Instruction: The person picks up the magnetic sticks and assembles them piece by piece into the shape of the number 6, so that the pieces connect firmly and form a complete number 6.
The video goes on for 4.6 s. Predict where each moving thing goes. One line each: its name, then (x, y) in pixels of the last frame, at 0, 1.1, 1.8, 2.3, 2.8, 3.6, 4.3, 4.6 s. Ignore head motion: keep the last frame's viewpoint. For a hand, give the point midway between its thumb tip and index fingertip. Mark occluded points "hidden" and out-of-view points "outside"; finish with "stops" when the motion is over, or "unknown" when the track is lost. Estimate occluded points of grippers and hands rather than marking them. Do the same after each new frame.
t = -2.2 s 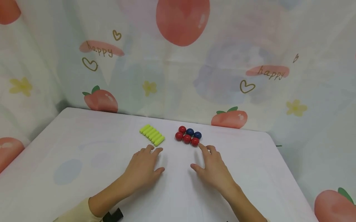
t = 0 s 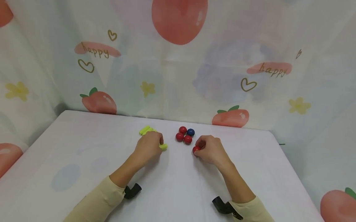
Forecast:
yellow-green magnetic stick: (162, 147) (173, 152) (176, 154) stops
red magnetic ball: (196, 150) (189, 155) stops
left hand: (167, 148) (180, 152) (183, 154) (185, 154) (185, 154) (185, 154) (183, 141) (185, 135)
right hand: (202, 149) (195, 153) stops

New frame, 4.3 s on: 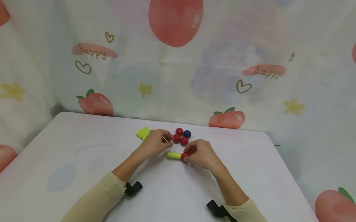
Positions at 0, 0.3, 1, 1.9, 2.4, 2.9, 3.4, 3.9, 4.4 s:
red magnetic ball: (176, 139) (176, 138) (176, 139) (170, 143) (164, 149) (163, 154) stops
left hand: (180, 142) (182, 136) (184, 139) (179, 143) (173, 150) (172, 153) stops

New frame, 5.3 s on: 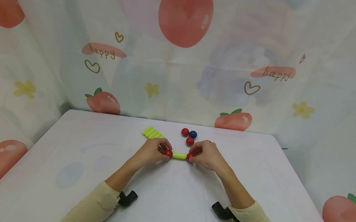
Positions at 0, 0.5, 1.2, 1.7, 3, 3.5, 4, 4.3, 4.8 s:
yellow-green magnetic stick: hidden hidden (159, 140) (161, 139) (162, 141) (162, 141) (162, 149) (164, 158) (167, 164)
left hand: (177, 154) (176, 154) (166, 142) (167, 139) (168, 141) (169, 141) (171, 150) (174, 157) (176, 161)

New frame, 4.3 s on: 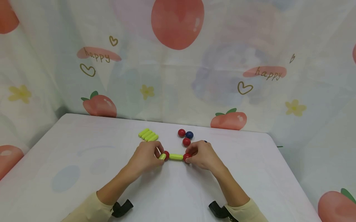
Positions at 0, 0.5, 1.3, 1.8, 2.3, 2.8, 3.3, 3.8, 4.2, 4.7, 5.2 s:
yellow-green magnetic stick: (161, 158) (163, 164) (163, 166) stops

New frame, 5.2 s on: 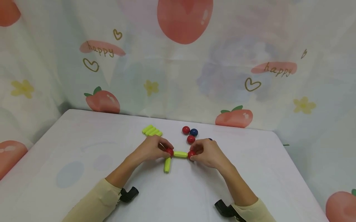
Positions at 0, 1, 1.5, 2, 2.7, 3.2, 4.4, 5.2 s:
red magnetic ball: (191, 139) (191, 140) (191, 142) (191, 143) (192, 143) (186, 153) (172, 179) (167, 177)
right hand: (197, 154) (199, 140) (198, 141) (198, 142) (198, 141) (192, 152) (177, 179) (175, 177)

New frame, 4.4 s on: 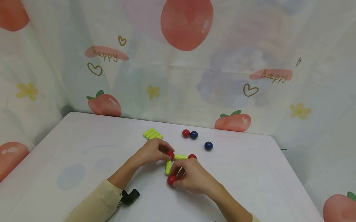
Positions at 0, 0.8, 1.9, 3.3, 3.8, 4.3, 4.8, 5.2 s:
left hand: (179, 155) (179, 155) (179, 155) (179, 154) (173, 149) (166, 137) stops
right hand: (178, 180) (175, 179) (185, 166) (197, 156) stops

